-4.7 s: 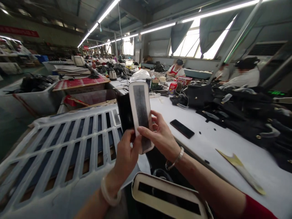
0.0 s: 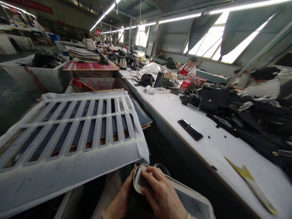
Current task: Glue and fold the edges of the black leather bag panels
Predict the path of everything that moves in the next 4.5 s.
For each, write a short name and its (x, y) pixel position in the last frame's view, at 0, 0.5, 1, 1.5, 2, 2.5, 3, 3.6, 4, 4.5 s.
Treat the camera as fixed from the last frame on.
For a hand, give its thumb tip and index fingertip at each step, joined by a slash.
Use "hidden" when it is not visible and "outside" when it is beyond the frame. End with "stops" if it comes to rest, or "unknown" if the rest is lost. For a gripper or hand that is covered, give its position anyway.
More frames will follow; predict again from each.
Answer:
black leather handbag body: (169, 201) (168, 204) (170, 206) (172, 200) (175, 199) (174, 199) (175, 199) (174, 198) (177, 199) (178, 195)
left hand: (137, 167)/(144, 172) (138, 163)/(145, 172) (135, 168)/(146, 171) (137, 170)/(144, 168) (137, 170)/(144, 172) (135, 169)/(142, 172) (136, 169)/(139, 174) (135, 170)/(141, 171) (137, 171)/(143, 168) (141, 171)/(146, 166)
right hand: (148, 191)/(139, 178) (145, 193)/(139, 185) (146, 192)/(138, 184) (147, 190)/(139, 181) (148, 191)/(139, 180) (146, 187)/(139, 176) (145, 188)/(142, 181) (139, 193)/(137, 186) (140, 192)/(139, 188) (140, 189)/(139, 188)

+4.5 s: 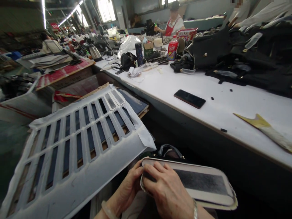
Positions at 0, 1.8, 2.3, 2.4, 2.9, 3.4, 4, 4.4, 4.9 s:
cream-edged gray base panel with black divider: (187, 181) (192, 180) (193, 179) (193, 178) (193, 178) (187, 178) (183, 181) (181, 177) (182, 178)
black leather handbag body: (183, 188) (185, 178) (187, 173) (187, 173) (189, 179) (185, 182) (185, 186) (183, 182) (183, 182)
left hand: (143, 168)/(149, 159) (211, 207)/(219, 194) unknown
right hand: (145, 187)/(145, 186) (219, 172)/(207, 178) (214, 164)/(200, 164) (212, 162)/(200, 163) (212, 161)/(204, 163) (220, 170)/(203, 171) (217, 173)/(216, 175) (208, 163)/(207, 166) (223, 157)/(216, 168)

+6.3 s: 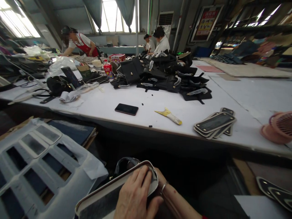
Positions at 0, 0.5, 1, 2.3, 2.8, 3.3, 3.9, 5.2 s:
left hand: (160, 198)/(153, 173) (148, 191)/(153, 177) (141, 188)/(153, 178) (143, 163)/(151, 167) (144, 164)/(150, 168) (144, 164)/(152, 167) (144, 165)/(151, 169) (128, 174)/(136, 167)

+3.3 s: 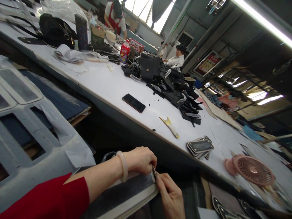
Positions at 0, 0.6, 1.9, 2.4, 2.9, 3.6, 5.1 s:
cream-edged gray base panel with black divider: (119, 193) (120, 190) (122, 199) (124, 190) (124, 191) (122, 201) (101, 212)
black leather handbag body: (121, 200) (123, 194) (124, 200) (123, 183) (123, 183) (119, 195) (100, 211)
left hand: (149, 167)/(155, 171) (150, 168)/(154, 174) (137, 174)/(143, 168) (137, 180)/(144, 168) (148, 190)/(145, 172) (161, 195)/(149, 174) (84, 190)/(92, 191)

